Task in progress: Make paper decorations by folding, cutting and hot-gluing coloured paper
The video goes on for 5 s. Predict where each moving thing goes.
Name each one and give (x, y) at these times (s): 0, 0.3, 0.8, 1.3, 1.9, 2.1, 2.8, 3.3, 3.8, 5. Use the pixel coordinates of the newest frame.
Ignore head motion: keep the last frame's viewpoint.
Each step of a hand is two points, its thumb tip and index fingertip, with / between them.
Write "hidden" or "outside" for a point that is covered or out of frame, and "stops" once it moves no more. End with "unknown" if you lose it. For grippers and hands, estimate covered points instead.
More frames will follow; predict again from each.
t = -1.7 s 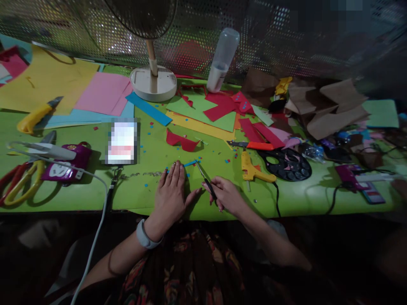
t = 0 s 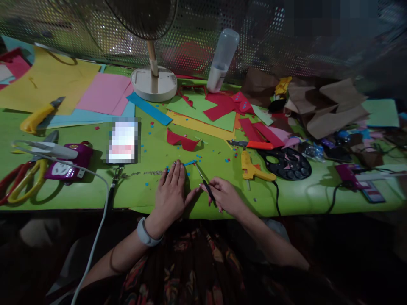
small black-handled scissors: (206, 183) (206, 182) (209, 181) (209, 181) (208, 180) (207, 179) (209, 178) (207, 179) (206, 180) (213, 176)
right hand: (200, 186)/(208, 191) (201, 184)/(209, 190) (204, 185)/(210, 191) (202, 184)/(210, 189) (202, 184)/(209, 190) (202, 183)/(209, 188) (203, 182)/(210, 188) (200, 182)/(209, 188) (200, 183)/(207, 189) (209, 181)/(216, 187)

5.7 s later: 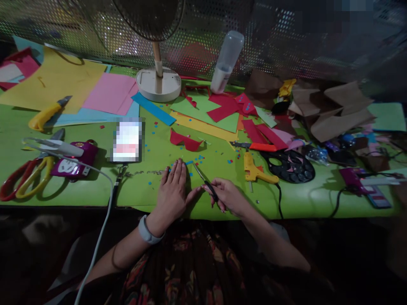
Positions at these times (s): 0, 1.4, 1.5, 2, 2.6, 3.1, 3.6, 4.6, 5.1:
small black-handled scissors: (207, 182) (206, 184) (206, 184) (205, 183) (204, 183) (206, 183) (242, 157) (236, 136) (236, 136)
thin blue paper strip: (188, 163) (189, 162) (189, 162) (190, 162) (189, 162) (188, 162) (177, 160) (192, 119) (192, 119)
notched red paper cutout: (184, 141) (184, 141) (184, 141) (184, 141) (184, 141) (184, 141) (184, 141) (184, 141) (185, 131)
right hand: (201, 186)/(210, 191) (197, 185)/(207, 190) (197, 184)/(207, 190) (197, 184)/(207, 190) (197, 185)/(207, 191) (200, 186)/(209, 191) (238, 163)/(244, 165) (250, 140)/(246, 137) (262, 179)/(256, 163)

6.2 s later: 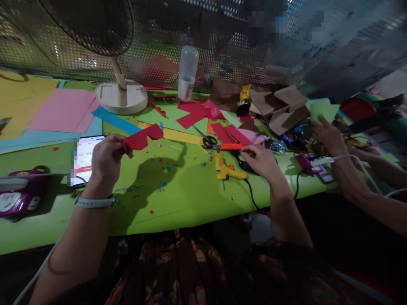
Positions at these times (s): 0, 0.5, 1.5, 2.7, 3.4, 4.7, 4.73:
notched red paper cutout: (143, 137) (139, 140) (142, 149) (156, 159) (155, 159) (165, 166) (166, 166)
left hand: (123, 147)/(127, 144) (114, 146)/(118, 142) (120, 146)/(125, 148) (149, 155)/(152, 159) (152, 155)/(153, 159) (162, 163)/(159, 164) (163, 163)/(160, 164)
right hand: (243, 154)/(240, 153) (219, 147)/(217, 145) (170, 185)/(174, 165) (162, 163)/(151, 149) (159, 169)/(151, 151) (165, 158)/(162, 156) (165, 158)/(163, 157)

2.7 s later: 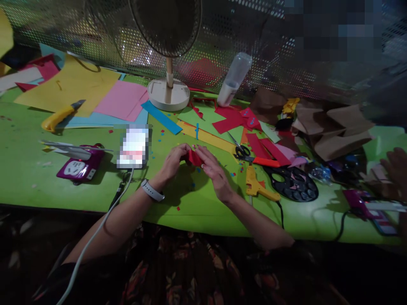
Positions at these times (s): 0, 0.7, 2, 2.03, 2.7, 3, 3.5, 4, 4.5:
notched red paper cutout: (194, 158) (193, 157) (201, 166) (202, 167) (202, 170) (202, 173) (206, 173) (210, 168) (207, 162)
left hand: (187, 152)/(190, 157) (190, 153)/(191, 157) (200, 163)/(196, 163) (201, 164)/(197, 164) (200, 166)/(197, 167) (203, 165)/(198, 169) (202, 165)/(198, 168) (190, 143)/(193, 142) (203, 159)/(196, 141)
right hand: (202, 164)/(193, 148) (198, 169)/(192, 149) (204, 159)/(200, 156) (204, 159)/(201, 158) (205, 165)/(202, 156) (206, 167)/(202, 155) (210, 166)/(205, 154) (214, 163)/(209, 151) (212, 160)/(210, 150)

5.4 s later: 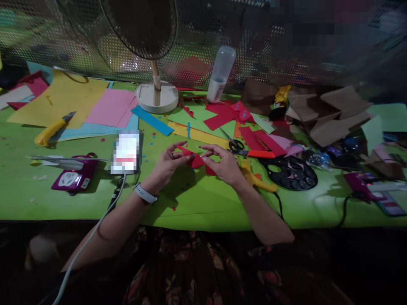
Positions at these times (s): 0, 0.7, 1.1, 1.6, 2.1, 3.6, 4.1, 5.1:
notched red paper cutout: (198, 161) (199, 160) (200, 163) (196, 153) (194, 149) (190, 152) stops
left hand: (193, 157)/(187, 143) (194, 160)/(190, 144) (195, 163)/(191, 142) (187, 151)/(184, 146) (182, 147)/(178, 146) (190, 152)/(186, 149) (191, 153)/(189, 145) (191, 153)/(190, 146)
right hand: (202, 157)/(199, 148) (202, 156)/(201, 147) (197, 156)/(198, 159) (230, 157)/(226, 155) (261, 189)/(255, 173) (194, 151)/(200, 154) (195, 152)/(195, 155) (197, 154)/(196, 156)

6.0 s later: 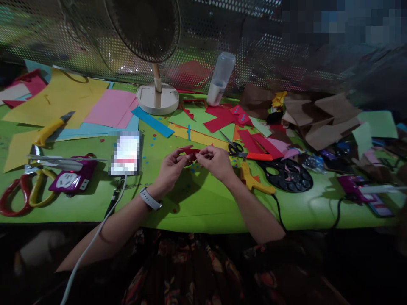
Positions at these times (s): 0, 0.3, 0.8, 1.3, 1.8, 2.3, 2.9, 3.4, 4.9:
left hand: (192, 155)/(192, 147) (191, 155)/(191, 148) (193, 156)/(192, 147) (187, 151)/(183, 148) (188, 152)/(184, 141) (189, 153)/(187, 142) (189, 153)/(187, 143) (190, 154)/(188, 144) (191, 155)/(190, 147)

